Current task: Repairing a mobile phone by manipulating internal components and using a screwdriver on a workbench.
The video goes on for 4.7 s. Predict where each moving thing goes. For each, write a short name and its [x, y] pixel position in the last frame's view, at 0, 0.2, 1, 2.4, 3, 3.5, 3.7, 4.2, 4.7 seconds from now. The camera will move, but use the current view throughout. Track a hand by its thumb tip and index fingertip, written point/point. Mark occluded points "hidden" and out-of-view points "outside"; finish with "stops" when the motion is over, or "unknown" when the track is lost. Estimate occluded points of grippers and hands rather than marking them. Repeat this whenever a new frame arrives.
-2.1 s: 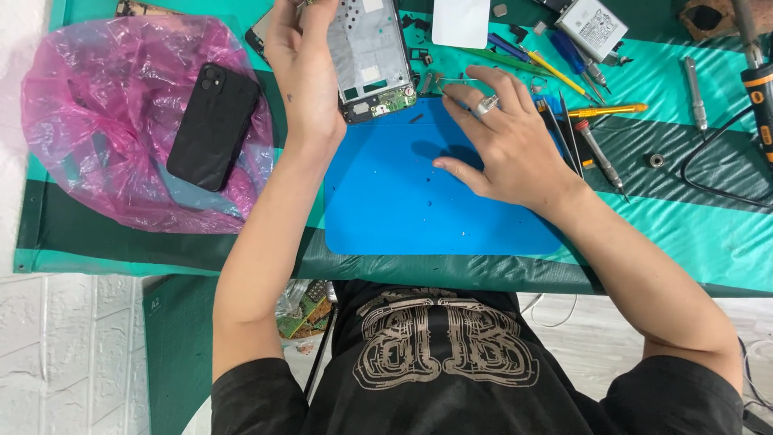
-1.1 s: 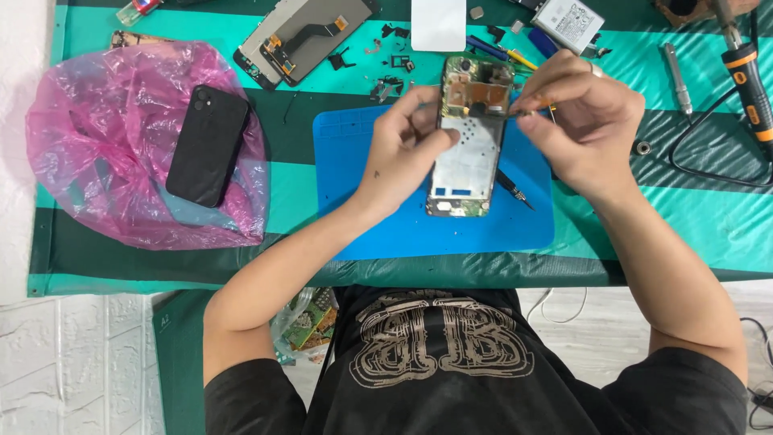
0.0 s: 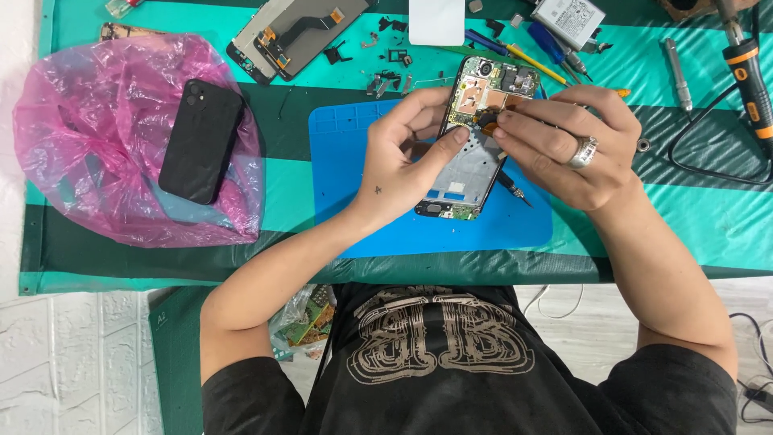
opened phone chassis with circuit board: [476, 137] [475, 136] [450, 118] [479, 125] stops
fingerprint sensor with orange flex cable: [489, 122] [486, 144] [478, 179] [478, 133] [477, 137] [471, 138] [470, 137] [476, 139] [476, 138]
left hand: [464, 136]/[459, 93] [464, 135]/[460, 93] [440, 102]/[434, 70] [464, 135]/[453, 83] [465, 137]/[451, 92] [451, 130]/[438, 92] [455, 133]/[440, 91] [462, 142]/[449, 96] [462, 140]/[448, 97]
right hand: [499, 140]/[494, 136] [488, 146]/[491, 132] [483, 158]/[474, 170] [479, 136]/[499, 122] [477, 143]/[499, 126] [473, 146]/[495, 138] [472, 145]/[491, 139] [483, 135]/[497, 140] [484, 137]/[498, 139]

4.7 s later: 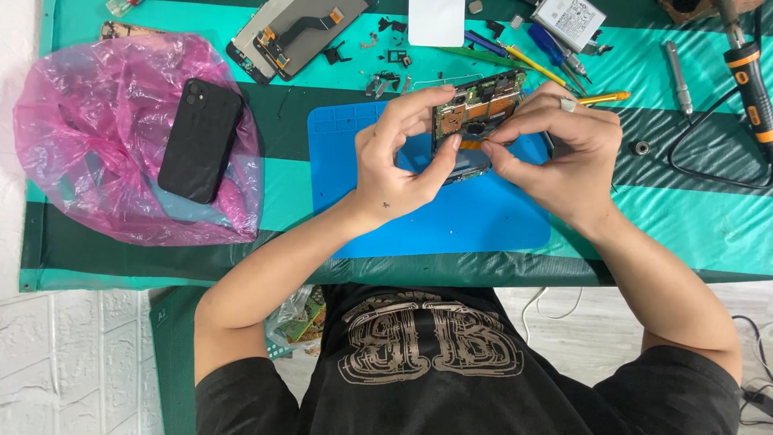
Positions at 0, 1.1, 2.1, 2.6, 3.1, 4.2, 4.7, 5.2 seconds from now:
opened phone chassis with circuit board: [473, 126] [470, 127] [469, 127] [470, 126] [469, 124] [464, 121] stops
left hand: [458, 141]/[444, 98] [454, 139]/[440, 95] [453, 139]/[439, 94] [453, 139]/[439, 92] [455, 138]/[441, 90] [445, 127]/[434, 81] [447, 121]/[433, 74] [444, 119]/[430, 73]

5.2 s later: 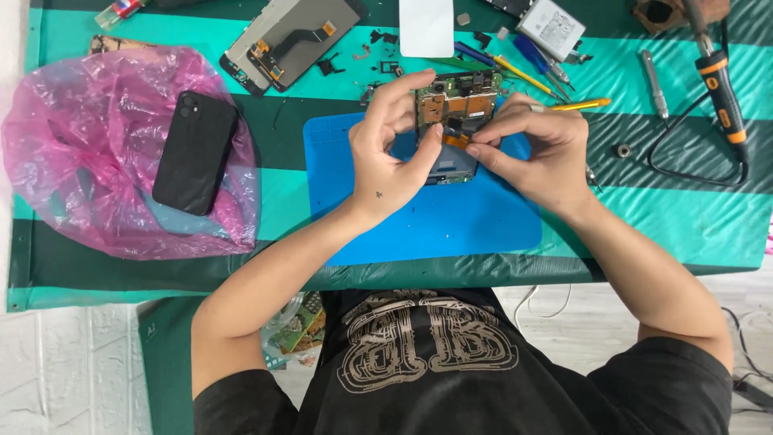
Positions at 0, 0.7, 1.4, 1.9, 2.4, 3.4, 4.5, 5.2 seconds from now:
left hand: [441, 125]/[428, 82] [439, 128]/[426, 85] [444, 133]/[437, 89] [436, 130]/[443, 99] [428, 137]/[426, 105] [434, 139]/[425, 88] [436, 141]/[415, 82] [412, 126]/[408, 76]
right hand: [466, 147]/[476, 141] [464, 153]/[471, 144] [478, 138]/[488, 137] [472, 152]/[482, 148] [468, 145]/[485, 139] [476, 136]/[478, 130] [479, 127]/[479, 130] [485, 120]/[487, 126]

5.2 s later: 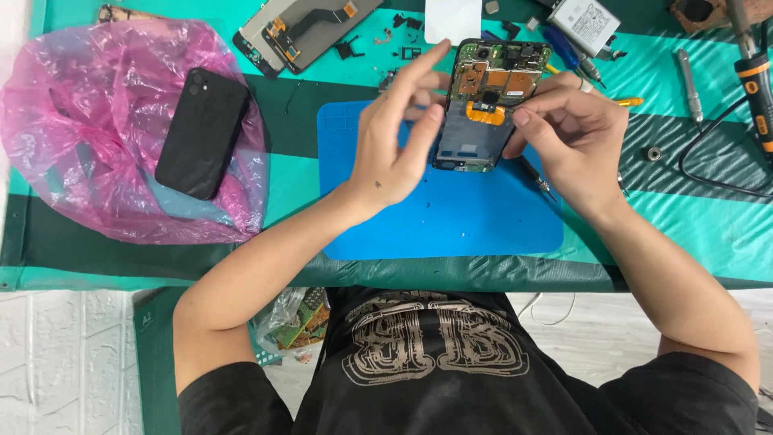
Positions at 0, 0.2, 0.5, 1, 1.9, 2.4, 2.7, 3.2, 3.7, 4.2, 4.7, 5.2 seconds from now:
opened phone chassis with circuit board: [488, 106] [487, 104] [488, 107] [442, 82] [451, 155] [446, 131] [447, 133] [449, 127] [452, 111] [460, 109] [460, 113] [483, 125]
fingerprint sensor with orange flex cable: [486, 112] [484, 108] [483, 110] [436, 77] [462, 138] [447, 115] [448, 118] [451, 111] [455, 99] [460, 101] [461, 97] [485, 112]
long black ribbon cable: hidden hidden hidden hidden [551, 112] [551, 112] [551, 112] [551, 112] [560, 120] [561, 124] [585, 98] [491, 138]
left hand: [437, 112]/[437, 57] [453, 117]/[448, 70] [463, 125]/[458, 89] [408, 80]/[406, 42] [454, 135]/[456, 105] [438, 121]/[434, 86] [439, 122]/[437, 89] [425, 114]/[430, 82] [428, 108]/[422, 72] [438, 117]/[427, 72] [436, 118]/[425, 76] [460, 141]/[440, 55]
right hand: [514, 111]/[515, 119] [512, 109]/[513, 115] [513, 108]/[542, 103] [522, 96]/[553, 75] [619, 70]/[597, 63] [562, 131]/[551, 110] [566, 129]/[556, 107] [578, 93]/[567, 98] [555, 122]/[562, 123] [553, 137]/[553, 126] [581, 98]/[555, 84] [497, 164]/[496, 158]

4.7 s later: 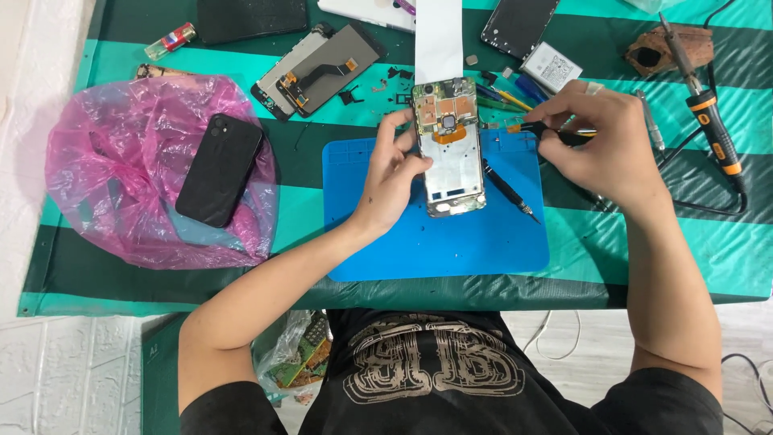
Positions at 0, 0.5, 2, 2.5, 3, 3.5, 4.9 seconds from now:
opened phone chassis with circuit board: [449, 147] [468, 156] [465, 167] [462, 167] [459, 173] [465, 183] [414, 225]
fingerprint sensor with orange flex cable: [449, 134] [469, 146] [465, 170] [462, 170] [458, 171] [465, 181] [428, 219]
long black ribbon cable: [552, 132] [473, 165] [452, 184] [449, 188] [457, 202] [461, 209] [393, 222]
left hand: [428, 152]/[418, 118] [449, 171]/[428, 100] [440, 164]/[440, 117] [438, 162]/[435, 120] [434, 162]/[431, 119] [453, 171]/[448, 127] [378, 118]/[391, 112]
right hand: [551, 132]/[527, 121] [481, 189]/[480, 183] [462, 208]/[458, 204] [457, 218]/[461, 208] [482, 228]/[473, 204] [515, 145]/[514, 129] [484, 174]/[487, 160]

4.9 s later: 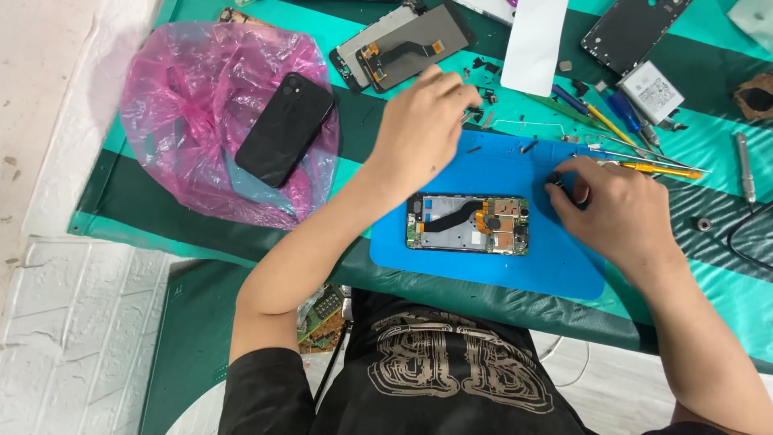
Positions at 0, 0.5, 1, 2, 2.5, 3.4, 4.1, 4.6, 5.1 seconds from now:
tiny metal bracket: hidden hidden hidden [519, 194] [535, 176] [498, 202] [502, 217] stops
left hand: [458, 109]/[474, 105] [459, 107]/[471, 112] [470, 112]/[457, 121] [522, 192]/[531, 173] [513, 170]/[532, 154] [463, 265]/[495, 183] [462, 263]/[502, 193] stops
right hand: [553, 188]/[559, 175] [552, 188]/[559, 174] [550, 185]/[560, 173] [517, 206]/[522, 180] [537, 177]/[537, 169] [505, 204]/[503, 202] [504, 216]/[509, 219] [502, 216]/[510, 217] [502, 212]/[510, 212]

